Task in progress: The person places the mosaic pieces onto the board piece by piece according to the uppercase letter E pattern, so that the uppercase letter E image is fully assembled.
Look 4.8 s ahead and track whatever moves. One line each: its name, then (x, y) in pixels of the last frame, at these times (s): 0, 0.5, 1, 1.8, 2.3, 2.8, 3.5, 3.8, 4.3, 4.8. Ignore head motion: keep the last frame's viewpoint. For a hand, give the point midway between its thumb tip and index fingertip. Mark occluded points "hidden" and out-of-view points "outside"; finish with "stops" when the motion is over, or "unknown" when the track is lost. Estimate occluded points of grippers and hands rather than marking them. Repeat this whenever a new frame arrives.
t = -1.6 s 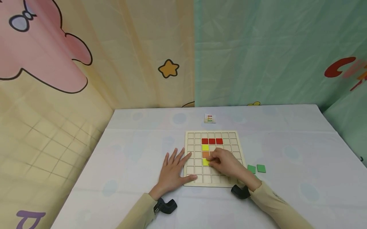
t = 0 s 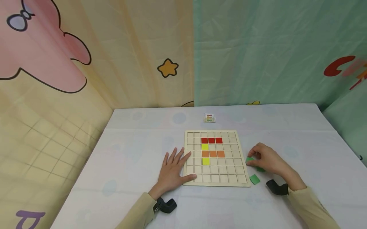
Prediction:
green square tile: (250, 161) (249, 159) (241, 152) (206, 168) stops
green square tile: (255, 179) (255, 179) (255, 179) (255, 179) (255, 179) (254, 179) (254, 179) (252, 172) (252, 170) (251, 169)
right hand: (248, 162) (247, 161) (240, 155) (206, 169) (207, 172) (219, 173) (250, 178) (250, 175) (251, 174) (250, 172)

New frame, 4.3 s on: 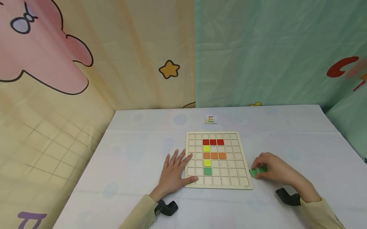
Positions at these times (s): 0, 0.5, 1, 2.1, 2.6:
green square tile: (254, 172) (253, 171) (246, 162) (217, 171) (216, 171)
right hand: (253, 176) (252, 174) (244, 166) (218, 174) (234, 170)

